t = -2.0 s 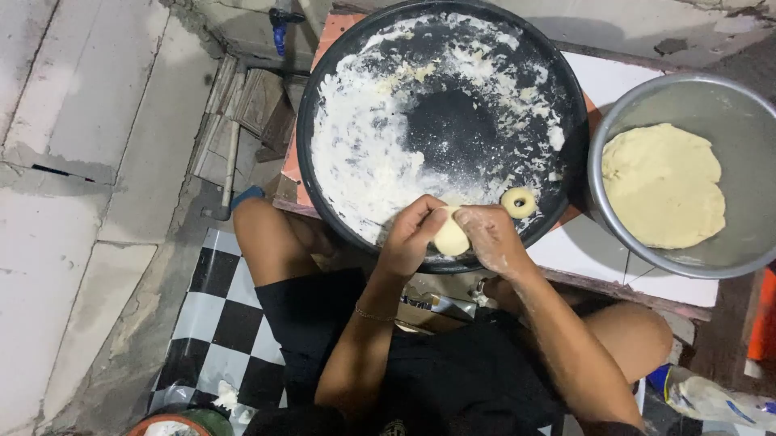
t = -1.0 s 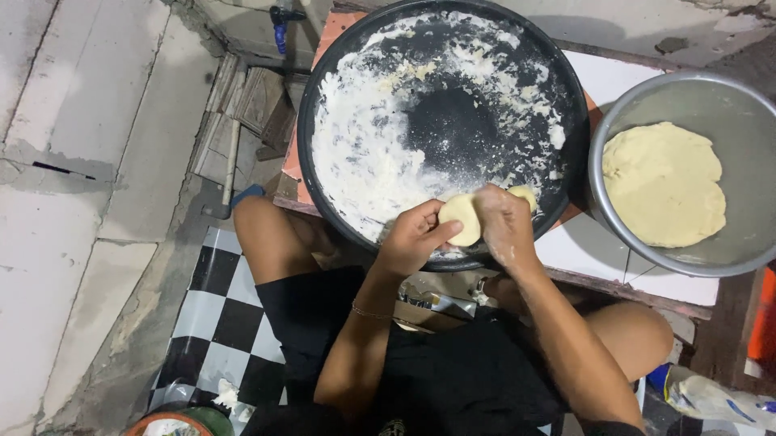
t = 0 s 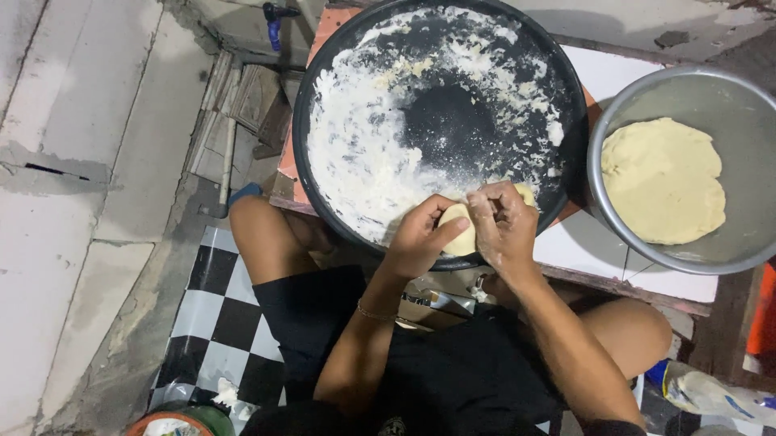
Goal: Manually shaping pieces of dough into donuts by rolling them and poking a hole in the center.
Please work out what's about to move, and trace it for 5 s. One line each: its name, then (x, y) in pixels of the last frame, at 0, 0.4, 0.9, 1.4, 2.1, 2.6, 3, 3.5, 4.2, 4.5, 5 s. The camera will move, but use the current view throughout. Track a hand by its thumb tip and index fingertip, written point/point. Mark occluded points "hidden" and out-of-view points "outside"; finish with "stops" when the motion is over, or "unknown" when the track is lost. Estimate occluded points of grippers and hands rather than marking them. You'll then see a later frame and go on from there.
small piece of pale dough: (458, 230) (457, 229) (455, 232) (455, 232) (457, 233) (456, 217) (449, 213) (443, 222) (455, 223) (454, 222) (470, 216)
left hand: (467, 219)/(464, 218) (457, 212)/(462, 211) (459, 216)/(459, 219) (457, 212)/(458, 220) (464, 217)/(460, 229) (458, 207)/(461, 206) (439, 196)/(447, 205) (447, 203)/(449, 208) (453, 211)/(456, 211) (469, 219)/(462, 212) (468, 230)/(467, 212)
right hand: (473, 192)/(473, 200) (475, 190)/(471, 210) (472, 195)/(463, 213) (466, 198)/(463, 217) (465, 199)/(462, 207) (471, 192)/(473, 192) (464, 197)/(465, 195) (458, 203)/(456, 200) (479, 188)/(469, 202) (471, 190)/(468, 197) (493, 179)/(487, 192)

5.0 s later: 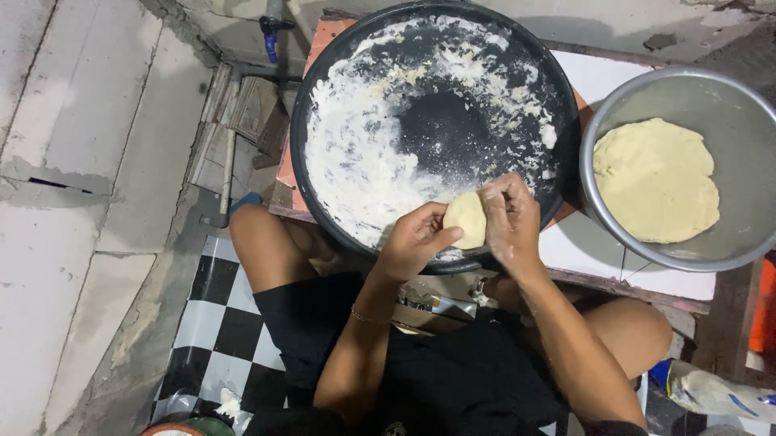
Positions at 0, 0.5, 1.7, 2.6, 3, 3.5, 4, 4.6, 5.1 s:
small piece of pale dough: (466, 220) (454, 227) (441, 230) (447, 233) (452, 229) (463, 229) (446, 233) (452, 226) (454, 232)
left hand: (464, 234)/(462, 217) (462, 219)/(460, 216) (444, 212)/(445, 222) (436, 203)/(444, 215) (439, 205)/(450, 214) (459, 221)/(461, 228) (456, 225)/(451, 219) (440, 209)/(448, 213) (465, 223)/(461, 216)
right hand: (488, 183)/(482, 196) (470, 196)/(468, 194) (460, 207)/(452, 210) (457, 214)/(454, 216) (462, 205)/(457, 203) (477, 197)/(477, 197) (468, 204)/(459, 208) (462, 206)/(467, 207) (468, 202)/(465, 205)

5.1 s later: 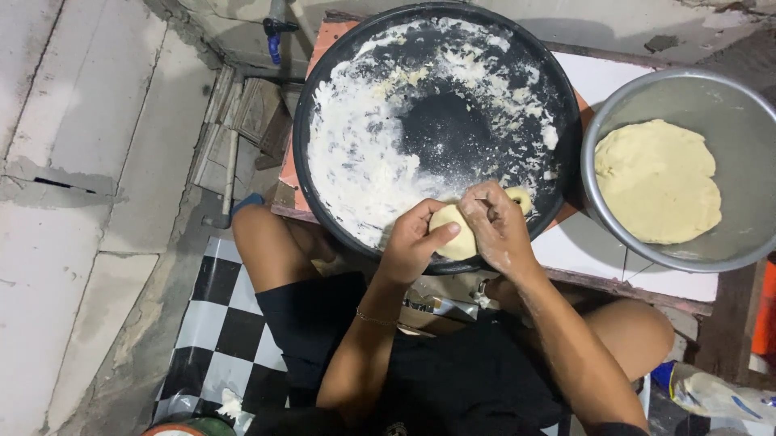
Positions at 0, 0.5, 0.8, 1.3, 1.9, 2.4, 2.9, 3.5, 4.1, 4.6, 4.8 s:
left hand: (464, 223)/(461, 215) (433, 202)/(443, 206) (440, 207)/(444, 210) (435, 200)/(449, 200) (445, 215)/(447, 220) (433, 204)/(445, 202) (440, 212)/(435, 214) (435, 209)/(441, 212) (441, 210)/(445, 218) (438, 206)/(449, 207) (443, 209)/(449, 214)
right hand: (468, 202)/(464, 204) (448, 218)/(456, 216) (447, 216)/(452, 224) (453, 211)/(455, 213) (452, 214)/(450, 212) (458, 215)/(461, 200) (450, 230)/(450, 208) (446, 229)/(447, 210) (457, 217)/(458, 205) (460, 208)/(463, 203) (460, 213)/(454, 208)

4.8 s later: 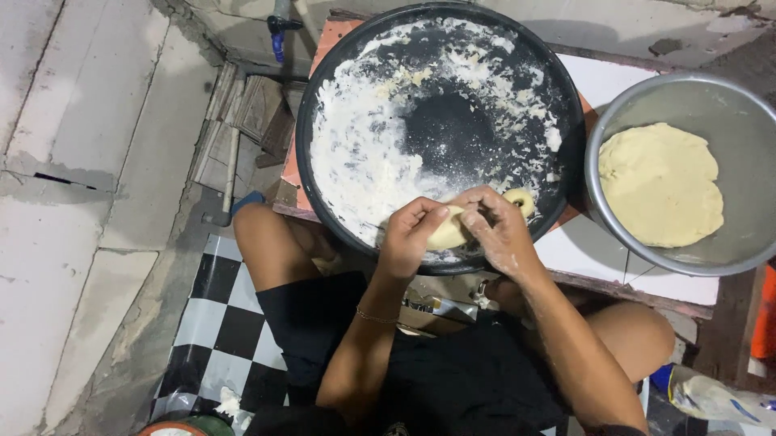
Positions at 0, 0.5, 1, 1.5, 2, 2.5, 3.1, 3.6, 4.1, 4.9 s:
small piece of pale dough: (447, 230) (441, 237) (447, 230) (455, 229) (447, 229) (458, 228) (445, 221) (450, 214) (439, 217) (441, 224)
left hand: (445, 209)/(451, 214) (432, 204)/(436, 178) (441, 209)/(450, 215) (451, 213)/(454, 220) (447, 210)/(449, 211) (438, 207)/(447, 217) (437, 205)/(440, 205) (439, 203)/(441, 199) (434, 203)/(435, 204) (431, 204)/(439, 210)

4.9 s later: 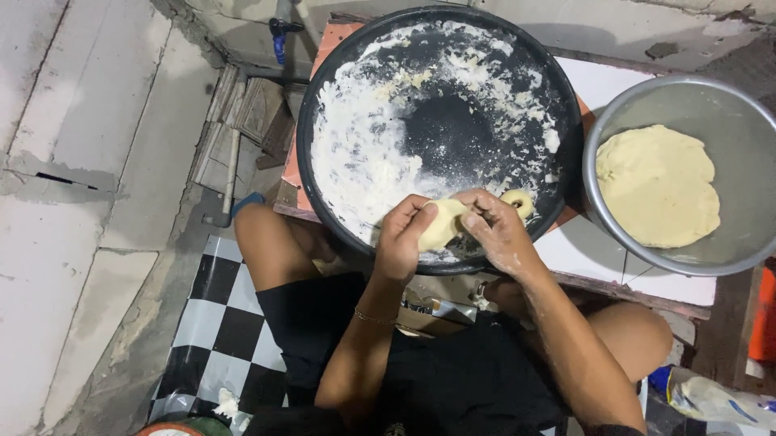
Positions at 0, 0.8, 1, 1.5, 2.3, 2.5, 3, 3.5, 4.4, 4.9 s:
small piece of pale dough: (441, 224) (448, 238) (454, 234) (447, 235) (451, 225) (456, 229) (452, 229) (440, 230) (449, 232) (457, 229)
left hand: (431, 204)/(439, 210) (442, 204)/(444, 225) (446, 207)/(451, 219) (452, 213)/(453, 232) (442, 211)/(450, 219) (441, 207)/(450, 215) (451, 213)/(451, 216) (446, 214)/(446, 212) (450, 211)/(451, 212) (450, 213)/(456, 206)
right hand: (463, 214)/(452, 204) (460, 213)/(454, 215) (473, 203)/(464, 202) (458, 210)/(456, 221) (474, 205)/(460, 213) (462, 209)/(462, 207) (462, 209)/(464, 209) (457, 212)/(452, 221) (459, 210)/(455, 210) (476, 200)/(472, 198)

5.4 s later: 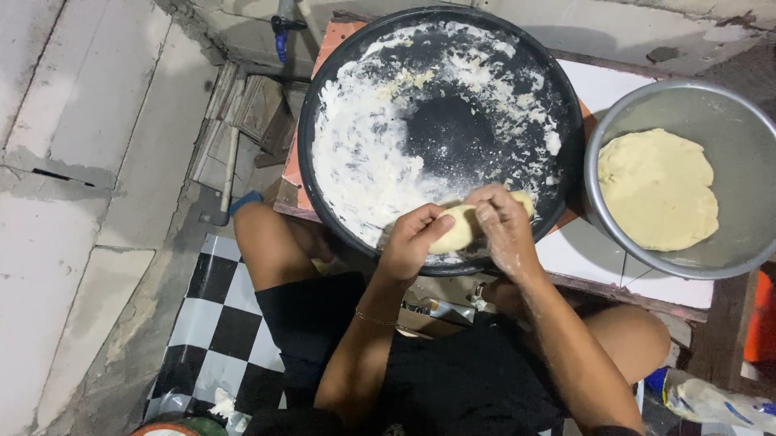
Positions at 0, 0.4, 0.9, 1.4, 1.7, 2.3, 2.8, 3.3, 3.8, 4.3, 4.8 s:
small piece of pale dough: (456, 229) (451, 228) (441, 238) (451, 223) (443, 229) (447, 223) (450, 229) (450, 231) (454, 235) (462, 228) (446, 223)
left hand: (454, 215)/(458, 222) (449, 214)/(452, 209) (439, 210)/(439, 185) (447, 210)/(453, 199) (443, 212)/(446, 223) (441, 204)/(443, 221) (443, 206)/(445, 226) (449, 211)/(452, 212) (440, 208)/(449, 214) (447, 214)/(453, 222) (433, 203)/(442, 213)
right hand: (479, 201)/(468, 205) (467, 205)/(462, 200) (452, 218)/(452, 217) (471, 204)/(469, 200) (459, 212)/(457, 213) (468, 209)/(465, 209) (465, 209)/(461, 206) (458, 211)/(457, 212) (461, 213)/(459, 214) (482, 198)/(476, 207) (456, 213)/(458, 210)

